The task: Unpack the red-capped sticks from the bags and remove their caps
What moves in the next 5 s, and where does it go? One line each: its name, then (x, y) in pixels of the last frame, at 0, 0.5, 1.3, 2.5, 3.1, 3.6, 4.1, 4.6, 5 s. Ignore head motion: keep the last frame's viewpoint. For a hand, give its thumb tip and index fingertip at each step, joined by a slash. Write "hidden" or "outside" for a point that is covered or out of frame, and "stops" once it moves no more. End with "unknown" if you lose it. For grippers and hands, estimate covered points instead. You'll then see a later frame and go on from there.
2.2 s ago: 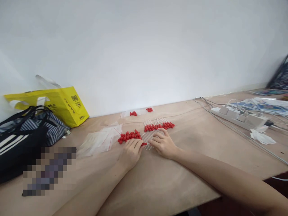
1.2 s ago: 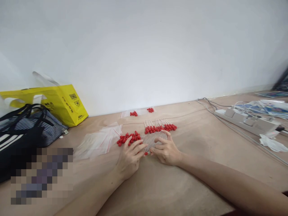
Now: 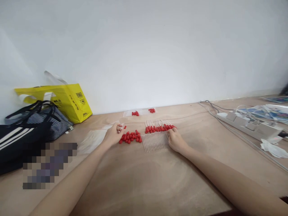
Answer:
red rubber cap: hidden hidden hidden (144, 145) (145, 148) (131, 146) (124, 136) (121, 135) (121, 134)
clear glass stick: hidden hidden hidden (152, 143) (153, 147) (163, 142) (172, 138) stops
left hand: (124, 130)/(122, 127) (127, 129)/(124, 131) (166, 128)/(166, 124) (139, 146)/(141, 145) (144, 148)/(147, 146) (132, 147)/(137, 148) (122, 139)/(126, 133) (122, 138)/(120, 134) (122, 138)/(120, 134)
right hand: (172, 137)/(166, 135) (165, 134)/(165, 134) (176, 128)/(174, 126) (152, 144)/(150, 141) (152, 147)/(149, 147) (159, 143)/(158, 143) (176, 133)/(172, 134) (173, 136)/(169, 136) (170, 133)/(168, 134)

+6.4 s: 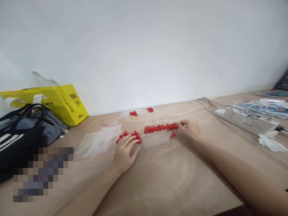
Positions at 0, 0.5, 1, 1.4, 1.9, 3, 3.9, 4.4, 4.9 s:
red rubber cap: (173, 136) (173, 136) (185, 149) (174, 129) (176, 134) (176, 134) (175, 137) (174, 139) (173, 137)
red rubber cap: (176, 126) (174, 126) (183, 119) (179, 118) (145, 150) (137, 153) (120, 142) (119, 140) (117, 134)
clear glass stick: hidden hidden (181, 110) (186, 115) (154, 147) (160, 150) (161, 141) hidden hidden
left hand: (138, 147)/(140, 142) (139, 148)/(142, 146) (186, 147)/(183, 146) (174, 132)/(173, 130) (143, 155)/(145, 147) (136, 154)/(137, 157) (124, 145)/(122, 138) (123, 144)/(120, 139) (117, 137)/(115, 136)
right hand: (177, 124)/(177, 128) (173, 124)/(173, 125) (180, 118)/(179, 118) (182, 116)/(183, 115) (148, 150)/(150, 149) (160, 150)/(158, 153) (162, 136)/(162, 134) (176, 140)/(178, 140) (176, 126)/(177, 130)

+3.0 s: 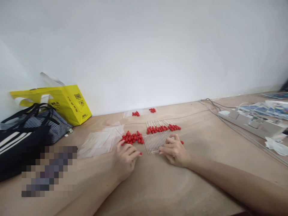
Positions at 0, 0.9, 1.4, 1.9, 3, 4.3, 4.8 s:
red rubber cap: (181, 142) (179, 141) (177, 140) (176, 137) stops
red rubber cap: (140, 154) (123, 141) (122, 140) (120, 134) hidden hidden hidden
clear glass stick: (162, 151) (164, 141) hidden hidden hidden hidden hidden
red rubber cap: hidden hidden hidden hidden (177, 127) (146, 150) (148, 151)
left hand: (139, 154)/(140, 157) (127, 145)/(125, 138) (126, 144)/(123, 139) (120, 137)/(118, 136) (118, 135)/(117, 133) (147, 152)/(148, 151) (147, 152)/(148, 152)
right hand: (163, 151)/(161, 153) (165, 137)/(164, 135) (179, 141)/(181, 141) (179, 126)/(180, 131) (170, 123)/(172, 123) (154, 154)/(153, 151) (155, 152)/(152, 150)

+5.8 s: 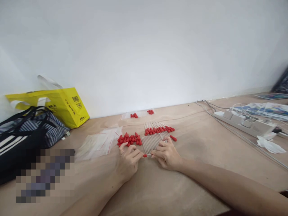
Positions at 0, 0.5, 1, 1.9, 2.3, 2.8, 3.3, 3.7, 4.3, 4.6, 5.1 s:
red rubber cap: (145, 155) (134, 149) (134, 147) (173, 129) (171, 135) stops
clear glass stick: (154, 155) (159, 141) (157, 143) hidden hidden hidden hidden hidden hidden hidden hidden
red rubber cap: hidden hidden hidden hidden (172, 130) (171, 130) (164, 135) (146, 152) (146, 153) (146, 155) (146, 158)
clear glass stick: hidden hidden hidden hidden hidden hidden (162, 123) (156, 148) (155, 152) (155, 155) (155, 156)
left hand: (139, 154)/(143, 158) (131, 151)/(136, 147) (133, 150)/(136, 147) (140, 152)/(141, 149) (139, 152)/(140, 150) (139, 152)/(140, 151) (140, 152)/(142, 152) (145, 153)/(147, 152) (146, 154)/(148, 151) (144, 155)/(146, 157) (142, 156)/(147, 157)
right hand: (153, 155)/(153, 157) (162, 142)/(155, 137) (158, 143)/(155, 143) (174, 129)/(174, 131) (174, 129)/(176, 133) (164, 129)/(168, 128) (161, 130)/(162, 131) (152, 152)/(154, 150) (153, 152)/(151, 151) (154, 154)/(153, 156) (155, 155)/(154, 157)

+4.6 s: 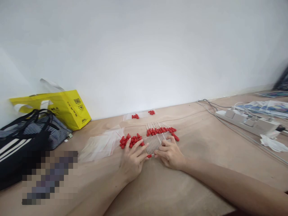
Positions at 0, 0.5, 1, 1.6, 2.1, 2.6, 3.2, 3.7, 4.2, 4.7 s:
red rubber cap: (149, 156) (149, 158) (143, 155) (142, 148) (150, 155) (178, 129) (179, 133) stops
clear glass stick: (158, 155) (158, 157) (165, 141) (165, 141) hidden hidden hidden hidden hidden hidden
red rubber cap: hidden hidden hidden hidden hidden hidden (173, 128) (172, 125) (146, 153) (147, 153)
clear glass stick: hidden hidden hidden hidden hidden hidden hidden (170, 119) (156, 148) (155, 152)
left hand: (147, 156)/(149, 157) (145, 156)/(150, 158) (139, 154)/(142, 153) (139, 152)/(143, 144) (146, 156)/(148, 154) (144, 155)/(145, 149) (143, 155)/(146, 151) (144, 155)/(146, 153) (147, 155)/(148, 151) (146, 154)/(150, 152)
right hand: (156, 154)/(155, 156) (158, 156)/(156, 158) (168, 140)/(162, 138) (169, 139)/(165, 139) (153, 155)/(150, 154) (179, 131)/(180, 132) (169, 127)/(172, 127) (168, 118)/(169, 118) (151, 153)/(154, 150) (153, 153)/(150, 153)

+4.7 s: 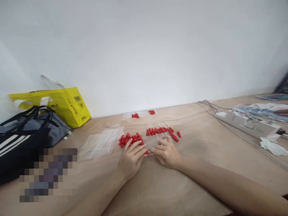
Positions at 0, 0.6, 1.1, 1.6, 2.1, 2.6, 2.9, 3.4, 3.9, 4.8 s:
red rubber cap: (146, 152) (146, 156) (116, 139) (118, 142) hidden hidden hidden hidden hidden hidden
clear glass stick: (155, 152) (155, 156) (162, 139) (160, 142) hidden hidden hidden hidden hidden hidden
red rubber cap: hidden hidden hidden (172, 130) (171, 130) (154, 132) (148, 147) (150, 149) (148, 156) (114, 138)
clear glass stick: hidden hidden hidden hidden hidden (164, 128) (157, 145) (157, 149) (157, 156) (167, 141)
left hand: (145, 153)/(149, 151) (140, 155)/(146, 158) (116, 140)/(119, 137) (118, 140)/(118, 138) (117, 139)/(115, 136) (138, 146)/(139, 141) (147, 148)/(150, 146) (149, 150)/(152, 147) (146, 154)/(147, 156) (115, 141)/(113, 138)
right hand: (153, 152)/(150, 152) (155, 155)/(153, 156) (164, 136)/(160, 138) (161, 139)/(159, 141) (169, 128)/(169, 126) (159, 130)/(160, 130) (156, 145)/(156, 146) (156, 150)/(153, 148) (155, 154)/(155, 155) (169, 137)/(166, 135)

